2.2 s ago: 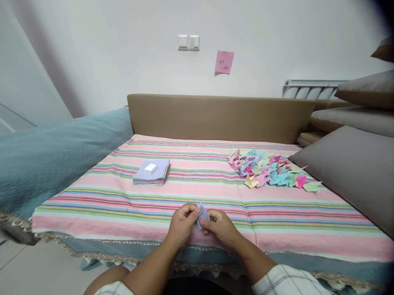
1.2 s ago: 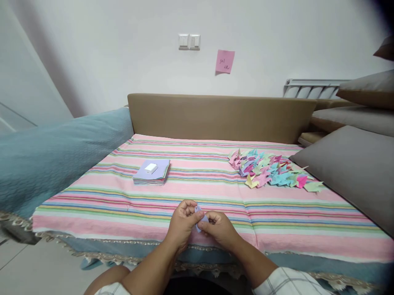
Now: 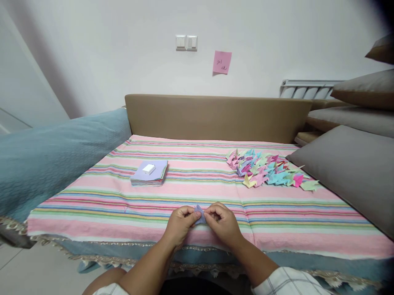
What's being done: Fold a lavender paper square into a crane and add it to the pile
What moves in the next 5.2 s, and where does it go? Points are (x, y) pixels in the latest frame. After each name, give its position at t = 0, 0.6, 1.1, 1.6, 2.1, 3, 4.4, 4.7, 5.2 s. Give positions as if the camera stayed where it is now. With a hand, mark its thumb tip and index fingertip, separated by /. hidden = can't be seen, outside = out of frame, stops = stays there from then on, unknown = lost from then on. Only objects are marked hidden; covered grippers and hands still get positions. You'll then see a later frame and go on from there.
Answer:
lavender paper crane: (200, 216) (201, 216) (199, 216) (197, 217) (200, 219) (200, 225) (198, 225) (197, 223) (198, 221)
left hand: (203, 213)/(198, 218) (203, 212)/(199, 218) (201, 210)/(198, 217) (198, 208)/(201, 214) (202, 213)/(200, 221) (207, 223)/(199, 230) (204, 218)/(199, 224) (204, 217)/(200, 221) (203, 214)/(202, 218)
right hand: (205, 213)/(205, 216) (203, 213)/(207, 217) (194, 224)/(199, 227) (205, 212)/(204, 215) (204, 217)/(202, 205) (206, 220)/(204, 218) (207, 218)/(202, 220) (205, 218)/(202, 217) (204, 215)/(204, 212)

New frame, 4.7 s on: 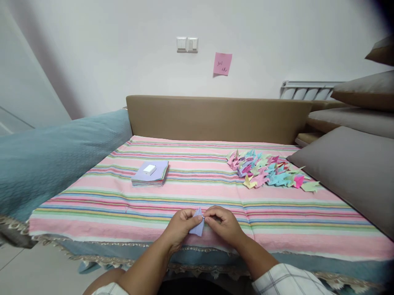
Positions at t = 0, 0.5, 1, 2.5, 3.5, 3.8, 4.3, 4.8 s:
lavender paper crane: (198, 224) (199, 221) (200, 221) (202, 210) (204, 215) (205, 213) stops
left hand: (204, 217)/(201, 222) (204, 214)/(202, 218) (206, 217)/(206, 220) (202, 213)/(197, 205) (201, 215)/(197, 215) (205, 220)/(200, 212) (201, 210)/(198, 211) (203, 212)/(198, 215)
right hand: (206, 219)/(203, 217) (205, 216)/(205, 212) (206, 214)/(207, 219) (202, 215)/(206, 221) (210, 210)/(208, 213) (208, 210)/(206, 212) (209, 208)/(208, 210) (207, 209)/(208, 209)

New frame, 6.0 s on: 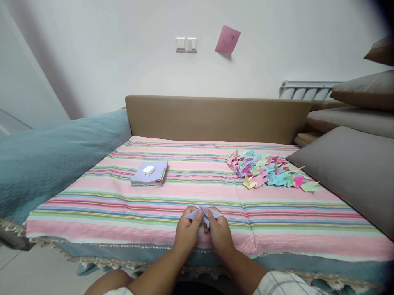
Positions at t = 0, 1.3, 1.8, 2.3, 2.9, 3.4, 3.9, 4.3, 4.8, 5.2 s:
lavender paper crane: (204, 215) (201, 212) (201, 213) (201, 212) (198, 211) (200, 208) (243, 177) (269, 188) (255, 188) (256, 189)
left hand: (204, 210)/(202, 218) (197, 204)/(205, 212) (198, 205)/(204, 212) (197, 206)/(200, 210) (194, 205)/(196, 212) (199, 208)/(201, 212) (189, 202)/(193, 213) (190, 203)/(193, 214) stops
right hand: (205, 208)/(203, 216) (207, 205)/(207, 216) (207, 205)/(206, 214) (211, 201)/(209, 209) (203, 215)/(207, 208) (207, 207)/(208, 206) (250, 178)/(251, 179) (276, 187)/(276, 189) (259, 187)/(260, 186) (266, 184)/(268, 183)

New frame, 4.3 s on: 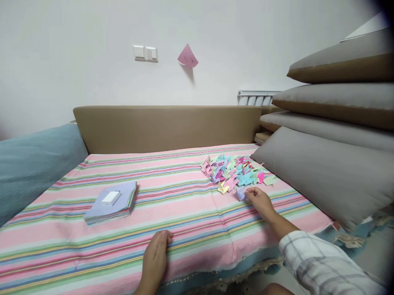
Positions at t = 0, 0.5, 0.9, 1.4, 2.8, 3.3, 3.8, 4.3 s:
lavender paper crane: (241, 193) (229, 195) (228, 199) stops
left hand: (165, 233)/(169, 245) (167, 233)/(171, 243) (166, 233)/(172, 244) (177, 239)/(179, 254) (158, 232)/(160, 232) (171, 245)/(173, 239) (178, 246)/(181, 229) (178, 249)/(180, 229)
right hand: (245, 191)/(247, 192) (232, 194)/(233, 192) (237, 191)/(239, 188) (190, 234)/(188, 236) (190, 231)/(188, 234) (190, 229)/(187, 230) (187, 234)/(182, 225) (184, 237)/(182, 224)

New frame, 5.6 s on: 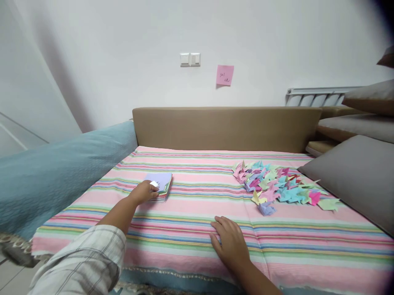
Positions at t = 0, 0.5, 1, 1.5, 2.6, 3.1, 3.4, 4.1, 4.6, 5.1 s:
lavender paper square: (158, 183) (158, 179) (169, 178) hidden (211, 236) (210, 233) (209, 228) (208, 220) stops
left hand: (158, 196)/(156, 194) (158, 186)/(151, 191) (160, 173)/(156, 178) unknown
right hand: (214, 234)/(211, 224) (214, 233)/(211, 224) (214, 234)/(211, 224) (214, 234)/(211, 224) (234, 237)/(225, 231) (235, 235)/(228, 232) (232, 233)/(229, 230) (228, 222)/(232, 229) stops

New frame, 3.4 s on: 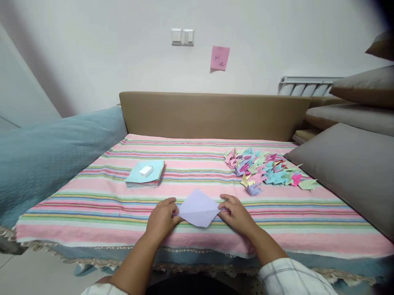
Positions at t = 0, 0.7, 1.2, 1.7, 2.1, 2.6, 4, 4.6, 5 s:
lavender paper square: (199, 209) (198, 202) stops
left hand: (179, 217)/(177, 217) (179, 208)/(175, 214) (200, 228)/(206, 214) (207, 243)/(212, 218) (207, 244)/(212, 218) (206, 245)/(212, 218) (170, 211)/(177, 209) (177, 209)/(174, 216) (176, 211)/(173, 212)
right hand: (220, 212)/(218, 210) (217, 203)/(221, 209) (217, 204)/(221, 209) (218, 204)/(222, 209) (218, 204)/(223, 209) (217, 204)/(223, 210) (208, 215)/(200, 212) stops

